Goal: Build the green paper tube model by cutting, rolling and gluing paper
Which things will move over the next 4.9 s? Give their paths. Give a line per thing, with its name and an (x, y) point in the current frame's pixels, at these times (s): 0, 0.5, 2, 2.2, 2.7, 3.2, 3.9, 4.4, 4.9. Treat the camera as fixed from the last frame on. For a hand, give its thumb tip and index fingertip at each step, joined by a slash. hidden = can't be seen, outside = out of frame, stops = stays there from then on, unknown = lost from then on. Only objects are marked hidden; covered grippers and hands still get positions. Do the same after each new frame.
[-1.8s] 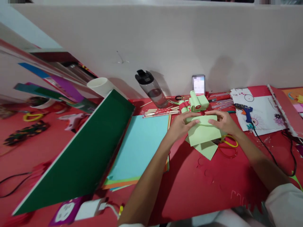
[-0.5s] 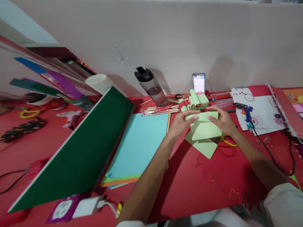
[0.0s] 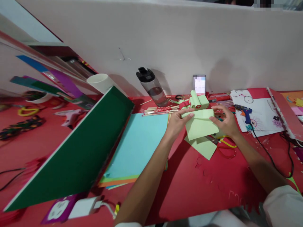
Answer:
left hand: (196, 113)/(195, 110) (200, 117)/(199, 113) (198, 120)/(198, 111) (200, 121)/(202, 115) (200, 119)/(201, 115) (201, 120)/(203, 114) (194, 118)/(202, 118) (198, 117)/(200, 111) (199, 117)/(199, 115)
right hand: (210, 117)/(211, 109) (208, 118)/(207, 115) (210, 118)/(207, 114) (209, 120)/(206, 116) (210, 119)/(205, 118) (208, 121)/(205, 116) (207, 120)/(203, 116) (208, 120)/(205, 115) (206, 121)/(204, 113)

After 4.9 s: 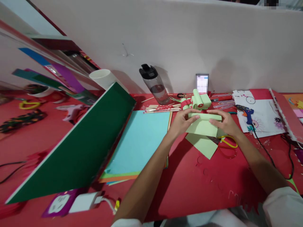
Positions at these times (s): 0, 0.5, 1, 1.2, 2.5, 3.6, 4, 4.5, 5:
light green paper sheet: (203, 124) (203, 124) (204, 118) (203, 117) (207, 120) (204, 120) (203, 119) (203, 118) (205, 115)
left hand: (201, 116)/(201, 114) (202, 118)/(202, 115) (200, 117)/(199, 111) (201, 116)/(200, 113) (198, 123)/(197, 123) (195, 123)/(195, 122) (195, 124)/(194, 121) (195, 122)/(193, 121) (193, 117)/(193, 117)
right hand: (208, 121)/(206, 112) (211, 120)/(205, 118) (212, 116)/(209, 111) (210, 119)/(208, 112) (214, 123)/(211, 117) (215, 121)/(213, 115) (215, 118)/(214, 115) (215, 119)/(215, 116) (216, 115)/(216, 113)

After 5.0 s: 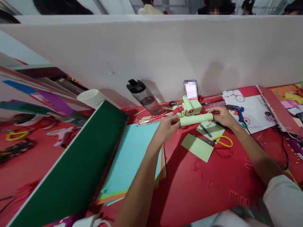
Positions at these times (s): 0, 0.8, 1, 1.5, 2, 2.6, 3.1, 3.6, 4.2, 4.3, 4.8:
light green paper sheet: (196, 119) (187, 100) (187, 101) (188, 102) (187, 102) (188, 103) (189, 102) (190, 113) (194, 138) stops
left hand: (185, 123)/(185, 123) (170, 102)/(177, 101) (170, 103)/(176, 102) (171, 104)/(177, 103) (172, 104)/(177, 103) (172, 103)/(177, 104) (176, 104)/(178, 105) (175, 113)/(175, 116) (178, 135)/(180, 138) (178, 135)/(181, 138) (180, 133)/(187, 132)
right hand: (208, 117)/(208, 116) (199, 98)/(196, 97) (200, 98)/(196, 97) (198, 102)/(195, 100) (199, 102)/(194, 100) (200, 102)/(194, 100) (202, 102)/(195, 100) (203, 115)/(195, 114) (197, 136)/(190, 133) (199, 136)/(192, 133) (193, 136)/(190, 131)

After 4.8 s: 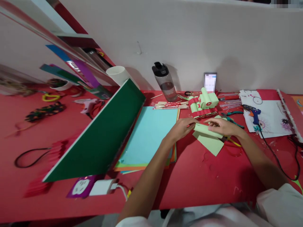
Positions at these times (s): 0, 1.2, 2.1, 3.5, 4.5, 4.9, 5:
light green paper sheet: (208, 131) (209, 134) (204, 134) (208, 127) (189, 106) (194, 108) (190, 107)
scissors with yellow and red handles: (231, 143) (231, 143) (231, 143) (231, 143) (225, 139) stops
left hand: (194, 124)/(200, 124) (201, 131)/(198, 127) (192, 124)/(193, 125) (204, 136)/(197, 141) (193, 118)/(188, 123) (196, 120)/(191, 123) (196, 120)/(191, 121)
right hand: (207, 129)/(203, 124) (213, 120)/(214, 123) (212, 127)/(207, 116) (217, 112)/(217, 111) (228, 142)/(223, 135) (232, 141)/(224, 135) (233, 140)/(224, 134)

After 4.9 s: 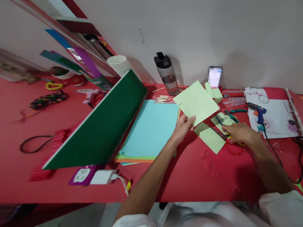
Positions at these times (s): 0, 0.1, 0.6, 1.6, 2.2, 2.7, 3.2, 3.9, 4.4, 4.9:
light green paper sheet: (196, 103) (193, 103) (190, 103) (189, 101) (188, 98) (192, 96) (193, 96) (192, 95) (191, 94) (190, 94)
scissors with yellow and red handles: (228, 137) (228, 137) (225, 137) (230, 129) (218, 128) (211, 128) (209, 127) (206, 127) (204, 127) (203, 127)
left hand: (197, 116)/(193, 119) (198, 116)/(193, 117) (199, 116)/(195, 117) (198, 116)/(196, 118) (196, 115)/(195, 121) (196, 115)/(193, 112) (195, 114)/(193, 114) (191, 114)/(191, 117) (189, 114)/(187, 114) (188, 113)/(186, 113)
right hand: (234, 139)/(226, 133) (235, 139)/(226, 132) (234, 142)/(224, 134) (238, 136)/(230, 127) (216, 136)/(213, 129) (208, 133)/(208, 130) (204, 134)/(206, 130) (203, 133)/(205, 130) (201, 133)/(203, 129) (200, 133)/(201, 129)

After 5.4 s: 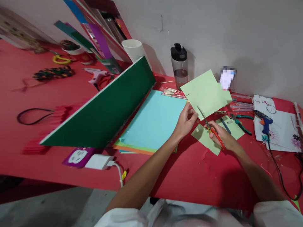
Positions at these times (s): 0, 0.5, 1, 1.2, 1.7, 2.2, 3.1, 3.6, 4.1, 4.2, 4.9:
light green paper sheet: (205, 95) (207, 96) (205, 96) (205, 99) (205, 97) (207, 99) (206, 99) (207, 100) (209, 103) stops
right hand: (204, 135)/(205, 130) (204, 133)/(205, 129) (204, 132)/(205, 130) (204, 133)/(205, 130) (203, 134)/(204, 129) (203, 134)/(205, 129) (203, 134)/(206, 128) (204, 133)/(212, 129) stops

